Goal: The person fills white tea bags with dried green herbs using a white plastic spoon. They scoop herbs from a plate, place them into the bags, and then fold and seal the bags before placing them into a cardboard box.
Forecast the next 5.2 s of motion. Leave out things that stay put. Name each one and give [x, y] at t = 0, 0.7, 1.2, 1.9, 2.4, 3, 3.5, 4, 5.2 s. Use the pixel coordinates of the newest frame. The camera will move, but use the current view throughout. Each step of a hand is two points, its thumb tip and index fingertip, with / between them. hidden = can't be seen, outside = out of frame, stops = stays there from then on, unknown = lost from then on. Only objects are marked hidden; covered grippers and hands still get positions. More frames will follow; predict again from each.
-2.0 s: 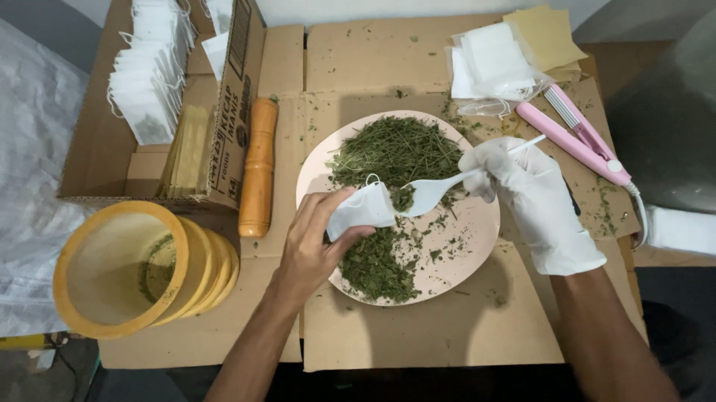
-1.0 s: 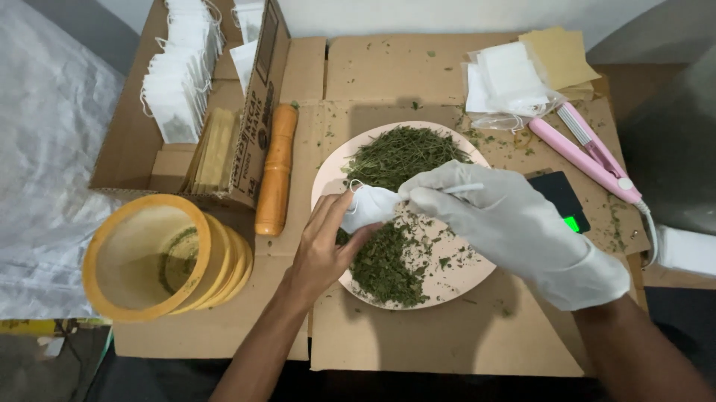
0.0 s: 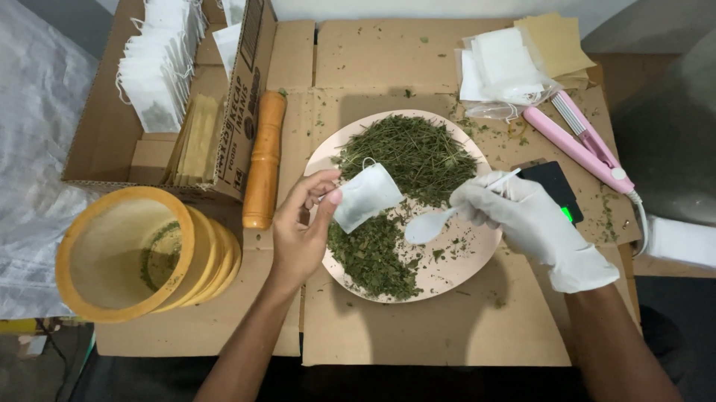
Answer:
white plastic spoon: [449, 213] [440, 250] [435, 254] stops
white drawstring tea bag: [367, 195] [356, 183] [391, 164] [406, 179] [411, 193] [399, 191] [399, 189] [401, 189] [392, 189]
left hand: [335, 194]/[334, 173] [321, 184]/[323, 176] [362, 174]/[361, 163] [383, 194]/[382, 191] [394, 210]/[394, 194] [385, 198]/[378, 200] [388, 199]/[382, 202] [390, 198]/[388, 204] [371, 194]/[374, 186]
right hand: [464, 190]/[457, 199] [508, 229]/[496, 234] [398, 170]/[401, 160] [388, 211]/[394, 191] [394, 229]/[394, 206] [382, 222]/[383, 200] [387, 213]/[394, 195] [389, 215]/[398, 194] [388, 230]/[387, 220]

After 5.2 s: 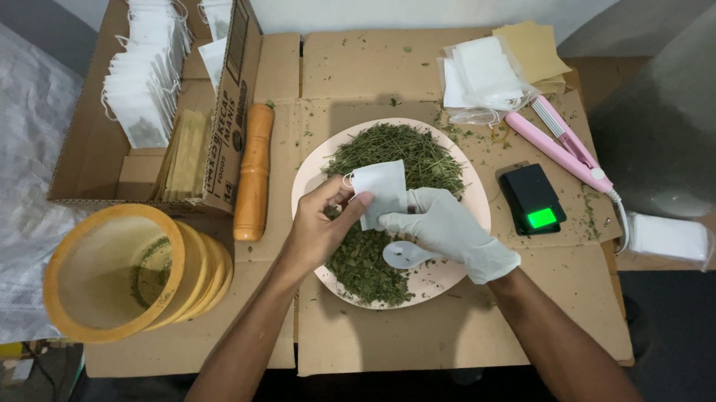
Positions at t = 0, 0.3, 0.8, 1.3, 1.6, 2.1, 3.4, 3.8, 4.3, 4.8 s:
white drawstring tea bag: [380, 193] [381, 199] [382, 205] [379, 210] [381, 214] [391, 199] [385, 194] [445, 194] [541, 175] [543, 174]
left hand: [360, 199]/[363, 191] [366, 208]/[366, 198] [377, 205]/[380, 193] [365, 194]/[368, 197] [370, 195]/[370, 202] [377, 207]/[374, 203] [368, 198]/[370, 205] [378, 209]/[380, 216] [359, 192]/[365, 207] [360, 194]/[365, 209]
right hand: [378, 234]/[376, 224] [375, 235]/[369, 221] [366, 237]/[365, 222] [373, 241]/[374, 235] [372, 246]/[373, 235] [374, 242]/[371, 225] [386, 207]/[391, 200] [451, 184]/[460, 171] [549, 149]/[583, 132] [581, 162]/[590, 169]

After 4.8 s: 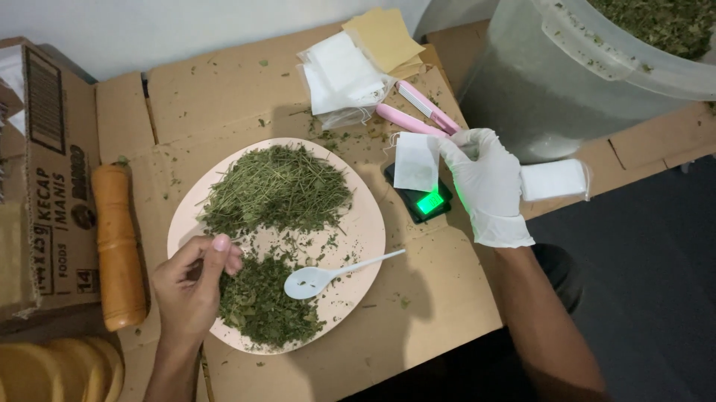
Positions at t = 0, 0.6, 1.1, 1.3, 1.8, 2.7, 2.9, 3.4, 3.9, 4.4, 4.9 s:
white drawstring tea bag: [416, 162] [417, 163] [412, 157] [372, 159] outside outside outside outside outside stops
left hand: [225, 243]/[240, 254] [222, 241]/[236, 250] [220, 235]/[232, 250] [231, 248]/[235, 254] outside/[13, 196] outside outside outside outside [17, 255]/outside [295, 170]/[283, 143]
right hand: [443, 142]/[455, 146] [430, 147]/[452, 153] [427, 147]/[441, 113] [385, 157]/[386, 116] outside outside outside outside outside [27, 235]/[10, 168] [311, 163]/[313, 117]

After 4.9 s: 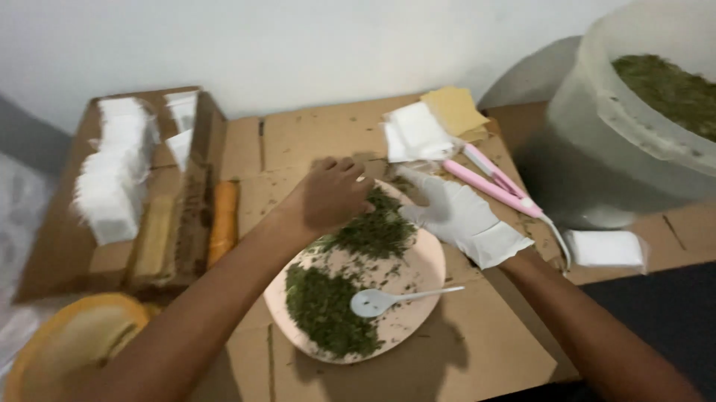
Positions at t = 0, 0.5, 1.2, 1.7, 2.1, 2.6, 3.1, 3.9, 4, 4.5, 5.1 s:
white drawstring tea bag: hidden hidden hidden [448, 147] [459, 157] [362, 248] [358, 261] [372, 282] [372, 284] [360, 255] [357, 259]
left hand: [369, 207]/[363, 184] [429, 151]/[420, 149] [418, 150]/[424, 150] [422, 157]/[430, 151] [447, 151]/[443, 144] [365, 248]/[359, 251] [353, 255]/[353, 265] [377, 266]/[382, 265] [380, 269]/[383, 269] [353, 252]/[349, 216] [342, 251]/[349, 223]
right hand: [389, 202]/[393, 166] [437, 157]/[448, 148] [448, 150]/[456, 157] [463, 149]/[459, 147] [482, 159]/[478, 162] [389, 240]/[380, 233] [382, 259]/[368, 239] [368, 271]/[364, 219] [367, 271]/[365, 221] [392, 233]/[399, 228] [384, 251]/[373, 250]

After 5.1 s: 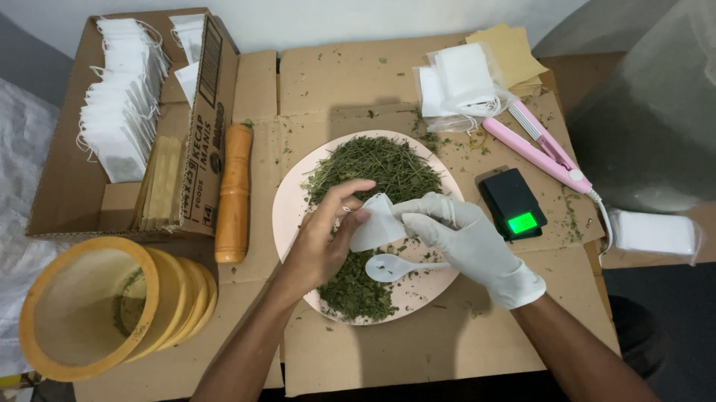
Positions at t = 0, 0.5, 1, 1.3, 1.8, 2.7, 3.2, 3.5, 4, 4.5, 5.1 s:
white plastic spoon: [408, 266] [408, 266] [408, 266] [408, 266] [408, 266] [408, 266] [410, 266] [407, 242] [406, 228] [407, 217] [396, 237]
white drawstring tea bag: [376, 224] [381, 229] [379, 226] [379, 226] [394, 241] [382, 233] [353, 212] [342, 207] [299, 223] [313, 229] [322, 233]
left hand: [360, 213]/[371, 183] [387, 226]/[389, 214] [379, 215]/[384, 215] [377, 213]/[382, 212] [390, 228]/[397, 231] [401, 252]/[393, 223] [384, 239]/[363, 188] [371, 225]/[352, 187] [326, 235]/[307, 203] [342, 243]/[324, 204] [348, 250]/[331, 211]
right hand: [407, 218]/[394, 215] [391, 242]/[381, 222] [393, 234]/[390, 214] [393, 238]/[389, 217] [388, 258]/[384, 240] [404, 249]/[399, 232] [417, 273]/[420, 254] [415, 259]/[417, 245] [422, 228]/[407, 221] [411, 207]/[404, 203] [388, 227]/[388, 220]

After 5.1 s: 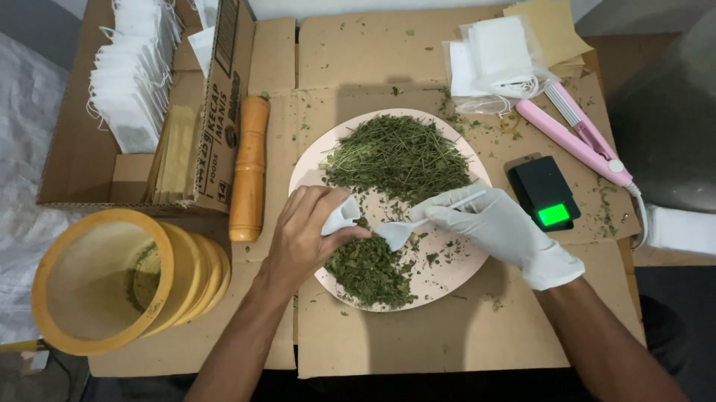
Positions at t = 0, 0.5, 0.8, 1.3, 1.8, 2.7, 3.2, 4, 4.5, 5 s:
white plastic spoon: [420, 223] [433, 213] [439, 204] [397, 217] [339, 228] [377, 226] [427, 251] [439, 225] hidden [469, 192]
white drawstring tea bag: [341, 216] [338, 216] [342, 215] [346, 219] [343, 219] [345, 214] [368, 224] [383, 210] [381, 204] [372, 195]
left hand: [368, 235]/[352, 194] [368, 236]/[350, 190] [371, 237]/[354, 191] [373, 236]/[357, 191] [369, 237]/[356, 195] [378, 244]/[360, 181] [363, 192]/[381, 178] [400, 234]/[393, 183] [397, 229]/[391, 180] [383, 220]/[377, 172]
right hand: [413, 212]/[412, 206] [444, 191]/[434, 198] [454, 177]/[442, 181] [425, 168]/[413, 178] [380, 179]/[376, 188] [404, 180]/[394, 182] [403, 189]/[395, 187] [409, 181]/[407, 188] [415, 217]/[424, 221] [487, 150]/[478, 159]

